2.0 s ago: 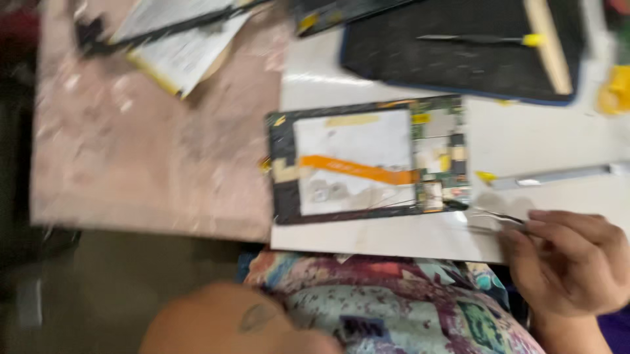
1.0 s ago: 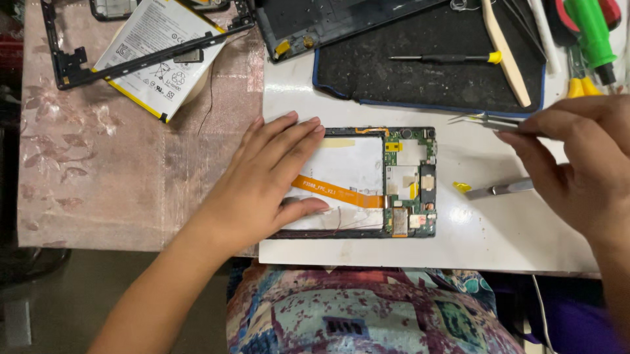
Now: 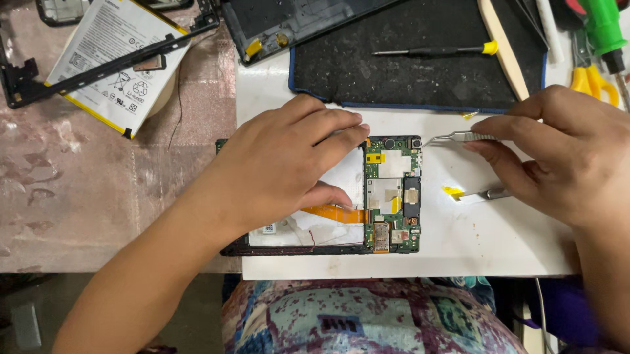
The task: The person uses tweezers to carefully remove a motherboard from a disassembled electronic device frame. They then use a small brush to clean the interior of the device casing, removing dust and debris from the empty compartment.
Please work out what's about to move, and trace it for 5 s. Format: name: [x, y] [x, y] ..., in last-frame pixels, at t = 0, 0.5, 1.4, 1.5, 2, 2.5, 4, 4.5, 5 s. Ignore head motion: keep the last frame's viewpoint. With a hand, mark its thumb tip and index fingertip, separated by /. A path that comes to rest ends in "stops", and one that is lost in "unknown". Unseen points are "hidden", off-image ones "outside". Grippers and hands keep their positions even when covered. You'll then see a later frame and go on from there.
curved metal tweezers: [482, 137] [484, 141] [478, 148] [477, 150] [480, 147] [469, 129] [470, 136] [471, 132] [464, 136]
right hand: [471, 140]/[480, 124] [475, 146]/[484, 130] [471, 154]/[480, 137] [468, 155]/[477, 139] [472, 151]/[479, 133] [474, 137]/[475, 125] [466, 140]/[465, 132] [466, 138]/[469, 125] [463, 140]/[462, 130]

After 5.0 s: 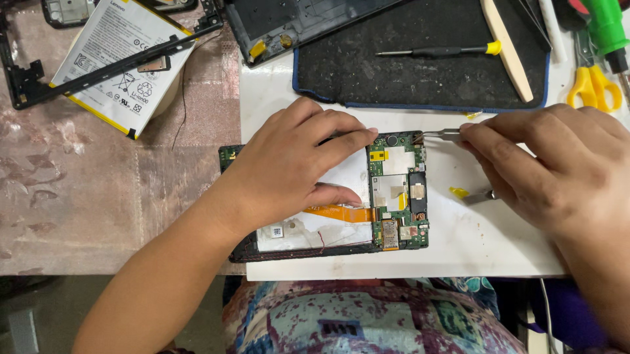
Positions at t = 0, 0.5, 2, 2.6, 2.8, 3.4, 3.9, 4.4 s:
curved metal tweezers: [471, 135] [473, 134] [469, 136] [466, 142] [465, 141] [465, 144] [460, 144] [455, 142]
left hand: [353, 208]/[367, 136] [354, 210]/[368, 137] [355, 211]/[368, 139] [352, 210]/[367, 141] [350, 206]/[368, 140] [352, 200]/[366, 131] [382, 235]/[373, 140] [381, 265]/[366, 136]
right hand: [469, 139]/[469, 128] [464, 142]/[470, 122] [460, 143]/[466, 121] [461, 148]/[463, 133] [462, 147]/[464, 133] [462, 150]/[465, 134] [459, 147]/[459, 131] [450, 147]/[455, 129]

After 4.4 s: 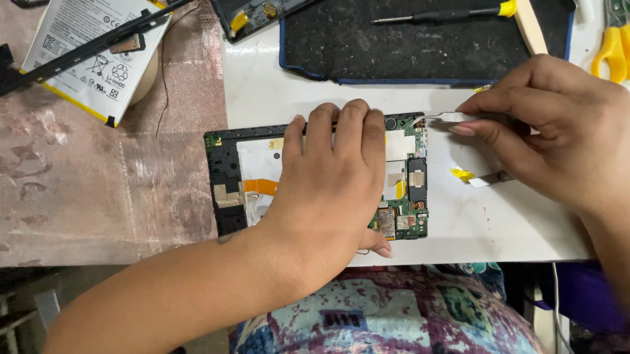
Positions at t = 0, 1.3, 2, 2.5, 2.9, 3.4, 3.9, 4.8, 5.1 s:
curved metal tweezers: [472, 117] [520, 124] [536, 180] [534, 188] [530, 191] [518, 191] [520, 188] [524, 184] [517, 189]
left hand: [386, 255]/[368, 114] [386, 246]/[376, 120] [406, 230]/[400, 165] [388, 210]/[407, 176] [382, 196]/[408, 176] [383, 194]/[407, 167] [390, 187]/[419, 162] [397, 183]/[431, 157] [399, 184]/[430, 160]
right hand: [467, 123]/[473, 102] [525, 133]/[519, 104] [527, 175]/[535, 160] [523, 184]/[535, 174] [518, 191]/[533, 175] [517, 196]/[540, 183] [521, 202]/[545, 183] [517, 200]/[535, 181] [515, 202]/[535, 181]

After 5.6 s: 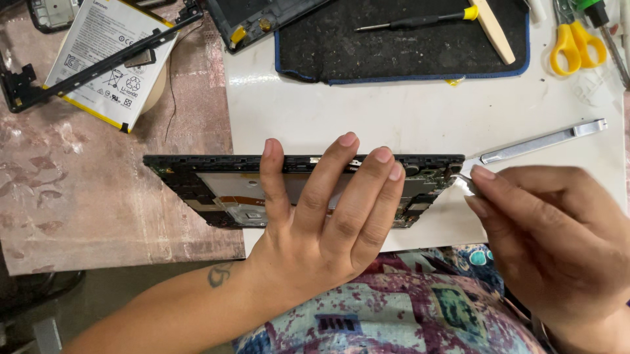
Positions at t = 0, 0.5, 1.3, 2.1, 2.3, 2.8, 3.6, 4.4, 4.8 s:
opened tablet with green motherboard: [308, 189] [305, 189] [302, 192] [289, 190] [290, 188] [290, 190] [295, 191] [301, 191] [304, 189]
curved metal tweezers: [484, 193] [470, 173] hidden [471, 176] [464, 174] [447, 172] [445, 171] [459, 165] [470, 215]
left hand: [380, 193]/[397, 170] [373, 192]/[393, 168] [368, 198]/[390, 172] [361, 252]/[342, 131] [361, 254]/[341, 132] [361, 256]/[342, 134] [365, 253]/[344, 130] [366, 251]/[353, 125] [368, 249]/[352, 125]
right hand: [480, 193]/[486, 174] [489, 194]/[477, 164] [473, 192]/[467, 157] [461, 171]/[471, 158] [455, 171]/[463, 163] [442, 166]/[446, 157] [434, 170]/[433, 156] [457, 174]/[457, 159] [462, 216]/[462, 205]

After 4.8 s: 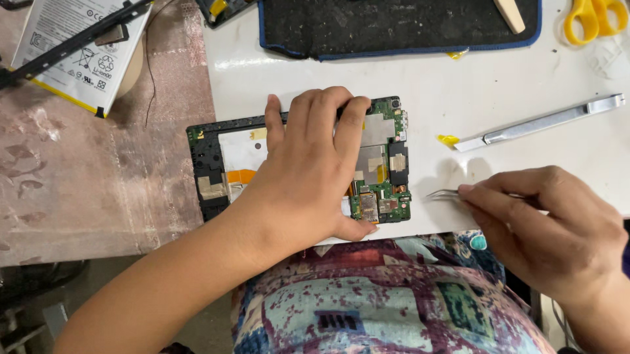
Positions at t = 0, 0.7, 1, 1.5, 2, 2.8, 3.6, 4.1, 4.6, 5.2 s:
opened tablet with green motherboard: [303, 171] [311, 163] [314, 162] [315, 165] [312, 158] [314, 162] [316, 160] [311, 161] [306, 162] [319, 161]
curved metal tweezers: [480, 196] [470, 178] [473, 179] [470, 198] [466, 203] [445, 202] [446, 202] [430, 196] [434, 204] [468, 179]
left hand: [371, 234]/[355, 100] [389, 213]/[355, 82] [392, 208]/[352, 68] [375, 223]/[363, 66] [381, 218]/[373, 57] [383, 220]/[371, 63] [385, 219]/[372, 63] [383, 218]/[369, 63] [379, 222]/[369, 69] [388, 212]/[361, 60]
right hand: [471, 197]/[472, 186] [466, 180]/[469, 169] [476, 186]/[474, 172] [473, 197]/[474, 190] [478, 202]/[476, 200] [464, 222]/[441, 204] [461, 236]/[442, 208] [456, 231]/[433, 203] [436, 213]/[447, 206] [478, 202]/[468, 194]

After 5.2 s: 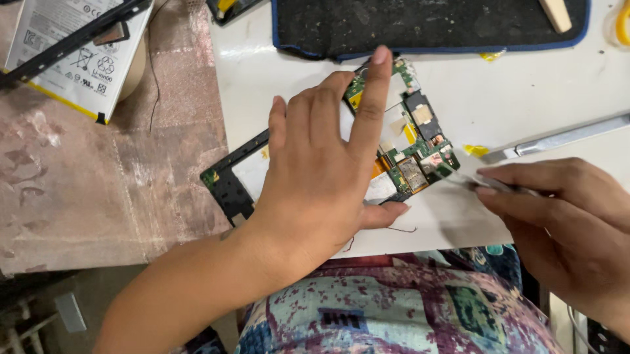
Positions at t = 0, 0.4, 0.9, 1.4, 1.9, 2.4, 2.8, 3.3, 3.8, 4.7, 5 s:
opened tablet with green motherboard: [331, 165] [332, 173] [339, 175] [339, 172] [336, 172] [337, 171] [339, 173] stops
curved metal tweezers: [489, 183] [458, 217] [439, 215] [437, 216] [431, 220] [428, 219] [429, 221] [434, 233] [468, 216] [461, 219] [496, 201]
left hand: [402, 217]/[378, 59] [404, 210]/[363, 53] [412, 212]/[366, 60] [410, 214]/[370, 61] [406, 213]/[364, 58] [408, 211]/[365, 61] [402, 217]/[368, 64] [405, 222]/[372, 64] [403, 228]/[375, 64] [409, 227]/[377, 69] [409, 219]/[368, 64]
right hand: [500, 207]/[489, 199] [469, 233]/[463, 193] [449, 235]/[438, 209] [446, 240]/[439, 213] [439, 240]/[437, 212] [433, 237]/[435, 215] [432, 240]/[438, 222] [425, 237]/[440, 229] [471, 230]/[474, 213] [468, 228]/[447, 193] [502, 213]/[501, 188]

